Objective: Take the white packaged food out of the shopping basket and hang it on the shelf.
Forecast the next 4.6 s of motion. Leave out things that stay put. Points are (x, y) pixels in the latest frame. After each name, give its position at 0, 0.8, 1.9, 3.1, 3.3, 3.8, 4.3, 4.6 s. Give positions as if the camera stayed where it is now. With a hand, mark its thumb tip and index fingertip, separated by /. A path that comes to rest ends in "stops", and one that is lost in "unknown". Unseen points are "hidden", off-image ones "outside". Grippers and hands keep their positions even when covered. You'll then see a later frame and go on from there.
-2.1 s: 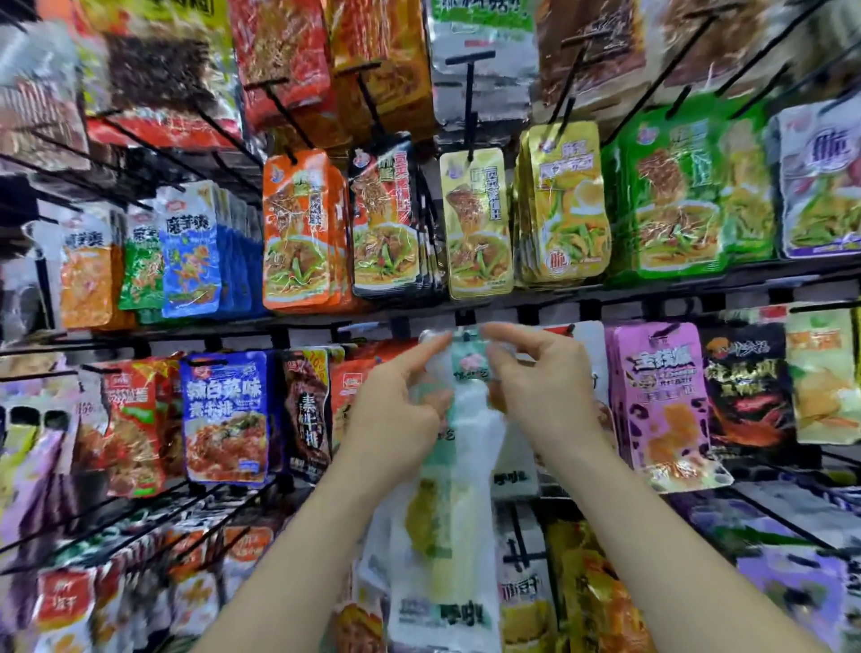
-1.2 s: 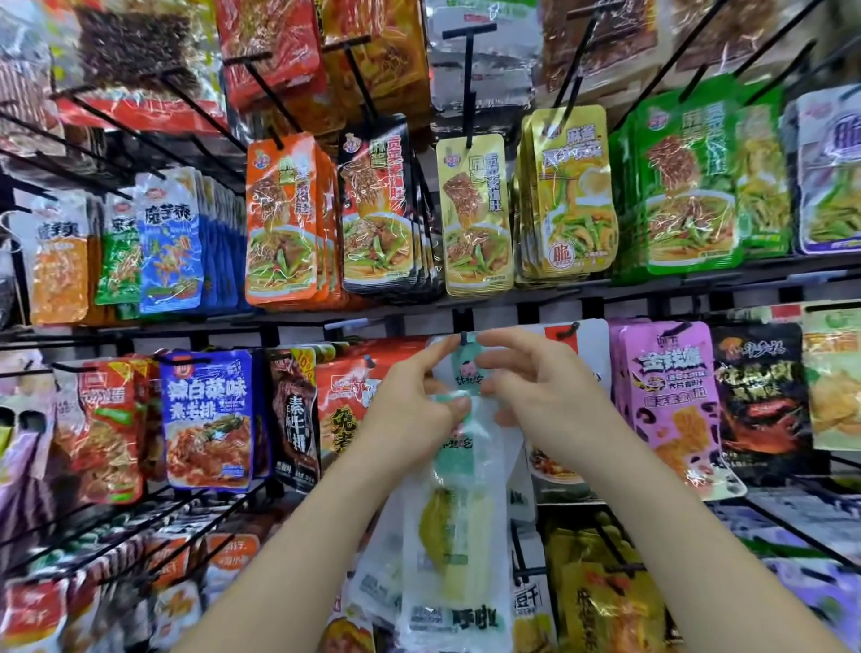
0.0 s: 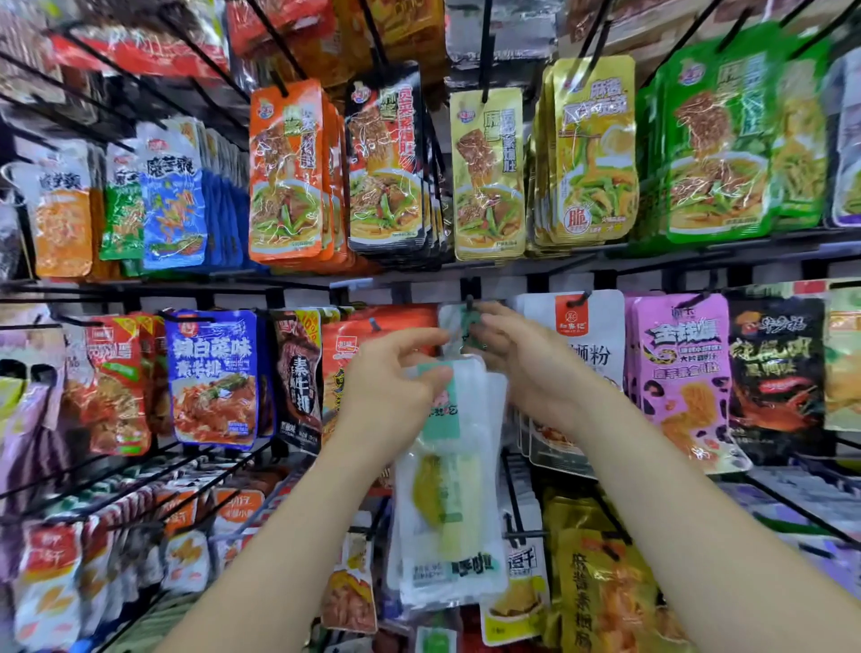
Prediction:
white snack packet with green label: (484, 464) (449, 502) (489, 403) (491, 416) (498, 414) hidden hidden hidden
white snack packet with green label: (447, 485) (354, 530) (385, 495) (427, 485) (441, 486) (477, 463) (499, 451) (498, 427)
left hand: (448, 368)/(452, 332) (354, 397)/(354, 390) (455, 321)/(466, 288) (460, 324)/(476, 305) (452, 337)/(470, 313) (466, 353)/(475, 311) (465, 337)/(462, 304) (468, 314)/(459, 321)
right hand: (476, 322)/(466, 305) (436, 384)/(433, 386) (469, 311)/(466, 273) (498, 327)/(472, 289) (485, 351)/(468, 294) (495, 351)/(481, 300) (481, 350)/(483, 313) (490, 314)/(491, 318)

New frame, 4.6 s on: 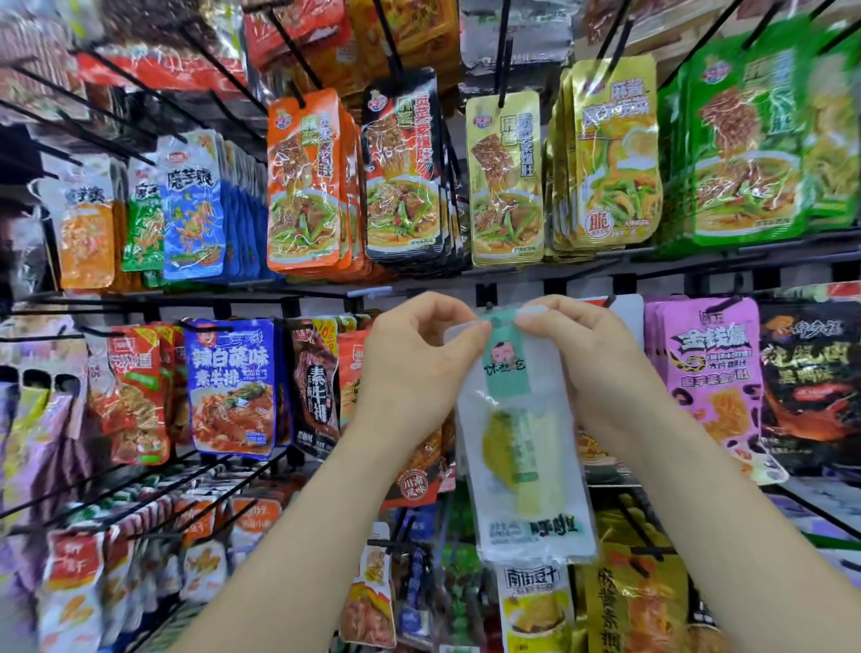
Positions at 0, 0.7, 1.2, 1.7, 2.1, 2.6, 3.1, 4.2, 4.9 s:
white snack packet with green label: (522, 438) (505, 420) (501, 412) (493, 392) (499, 388) (480, 401) stops
left hand: (488, 322)/(480, 329) (481, 315)/(485, 304) (496, 425)/(485, 360) (470, 396)/(480, 336) (476, 377)/(472, 377) (402, 515)/(426, 514) outside outside outside
right hand: (510, 321)/(512, 326) (505, 309)/(516, 325) (521, 321)/(522, 283) (509, 386)/(488, 336) (510, 393)/(490, 325) (539, 487)/(492, 459) outside outside outside

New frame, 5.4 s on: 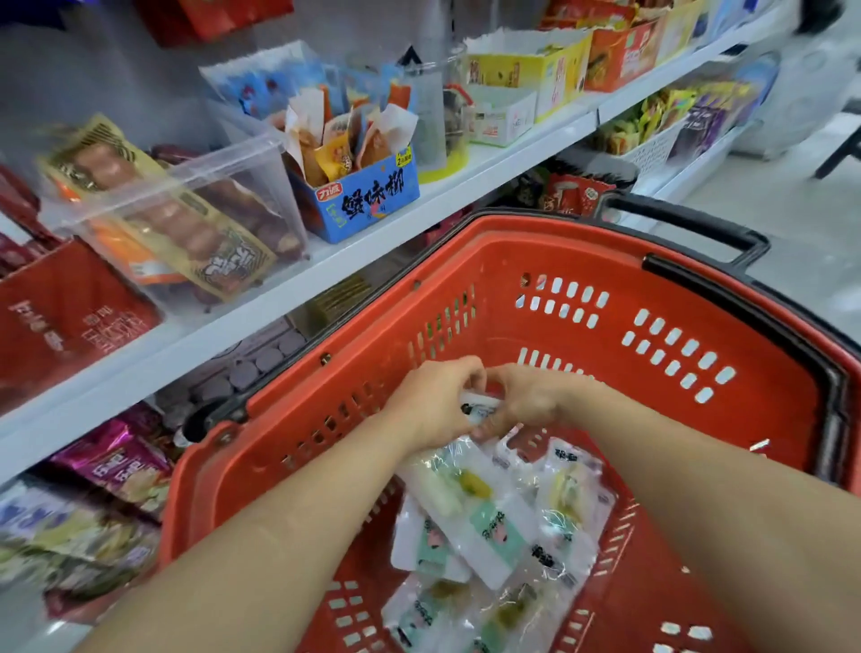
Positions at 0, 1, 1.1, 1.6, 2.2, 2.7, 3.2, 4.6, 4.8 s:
white snack packet with green label: (471, 509) (567, 171) hidden hidden hidden hidden hidden hidden hidden
white snack packet with green label: hidden (551, 155) outside hidden hidden hidden hidden hidden hidden
left hand: (480, 428)/(482, 391) (525, 117)/(471, 146) outside unknown
right hand: (473, 441)/(461, 402) (541, 230)/(519, 210) (589, 97)/(572, 49) unknown

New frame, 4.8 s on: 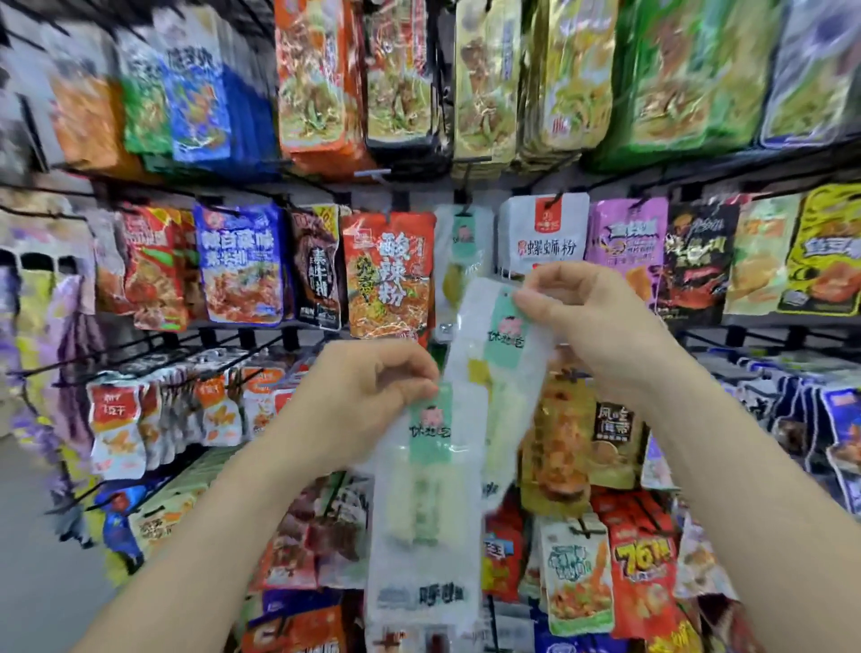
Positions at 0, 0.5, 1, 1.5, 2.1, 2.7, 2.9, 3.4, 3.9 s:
white snack packet with green label: (498, 384) (509, 272) (486, 268) (495, 274) (476, 256) (477, 231) (500, 199) stops
white snack packet with green label: hidden hidden (483, 377) (467, 393) (482, 374) (511, 342) (515, 342) (500, 324) (490, 332)
white snack packet with green label: (426, 505) (444, 380) (421, 371) (412, 377) (420, 392) (443, 349) (443, 342) (407, 317) (430, 370)
left hand: (431, 389)/(436, 391) (451, 288)/(467, 280) (435, 278)/(461, 208) (442, 292)/(458, 190) (430, 306)/(450, 296) (457, 265)/(464, 262) (456, 258)/(465, 259) (348, 228)/(376, 221) (460, 270)/(464, 283)
right hand: (508, 291)/(521, 299) (481, 193)/(487, 197) (472, 190)/(473, 191) (474, 187)/(467, 193) (449, 221)/(454, 181) (446, 219)/(455, 205) (460, 285)/(441, 283) (498, 330)/(489, 295) (486, 320)/(473, 292)

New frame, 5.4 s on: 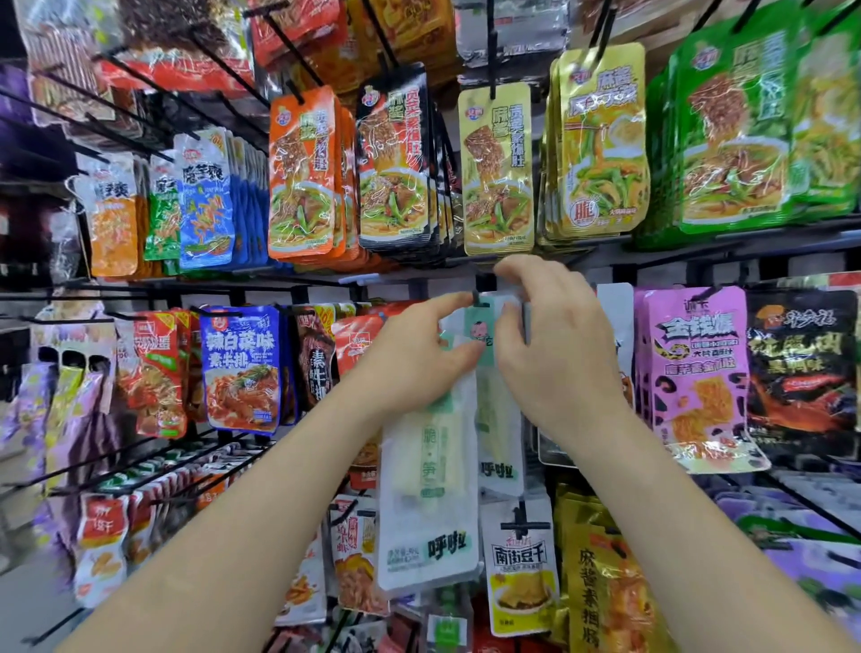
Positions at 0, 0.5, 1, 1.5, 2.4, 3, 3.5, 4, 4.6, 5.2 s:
white snack packet with green label: (495, 404) (491, 399) (494, 380) hidden hidden hidden hidden hidden hidden hidden
white snack packet with green label: (430, 471) (435, 480) (448, 455) (465, 420) (480, 408) (492, 398) (490, 391) stops
left hand: (481, 337)/(476, 286) (458, 353)/(483, 326) (469, 355)/(462, 335) (453, 318)/(446, 318) (481, 372)/(467, 326) (486, 378)/(470, 308) (467, 432)/(476, 357) (479, 374)/(483, 320) (430, 424)/(450, 401) outside
right hand: (511, 301)/(498, 260) (468, 347)/(461, 290) (484, 317)/(478, 307) (492, 315)/(492, 332) (498, 311)/(481, 287) (499, 358)/(493, 302) (515, 361)/(502, 310) (498, 361)/(487, 305) (509, 399)/(486, 358) outside

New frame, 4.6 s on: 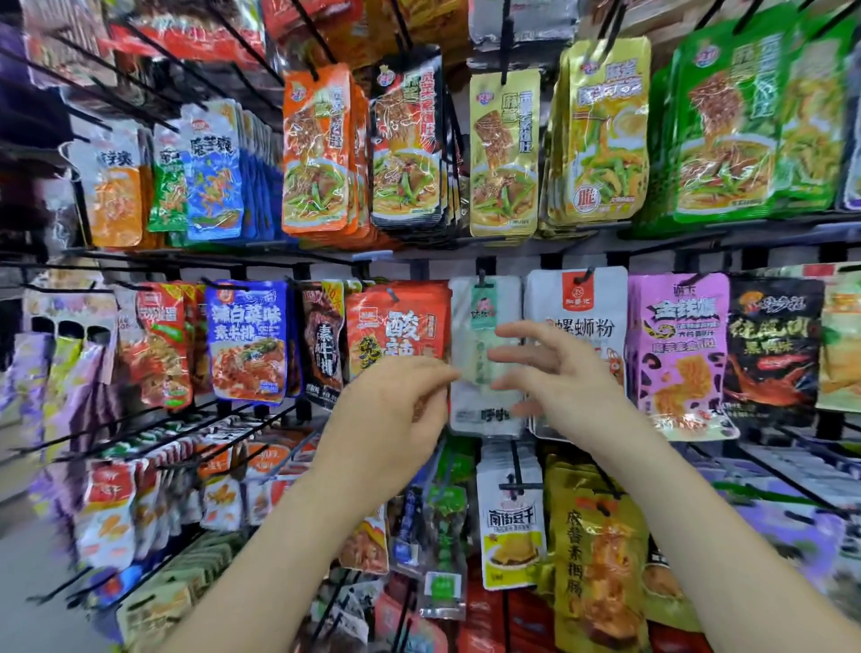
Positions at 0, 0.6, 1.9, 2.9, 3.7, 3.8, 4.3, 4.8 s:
left hand: (438, 392)/(456, 372) outside outside outside outside outside unknown
right hand: (510, 372)/(491, 333) outside outside outside outside outside unknown

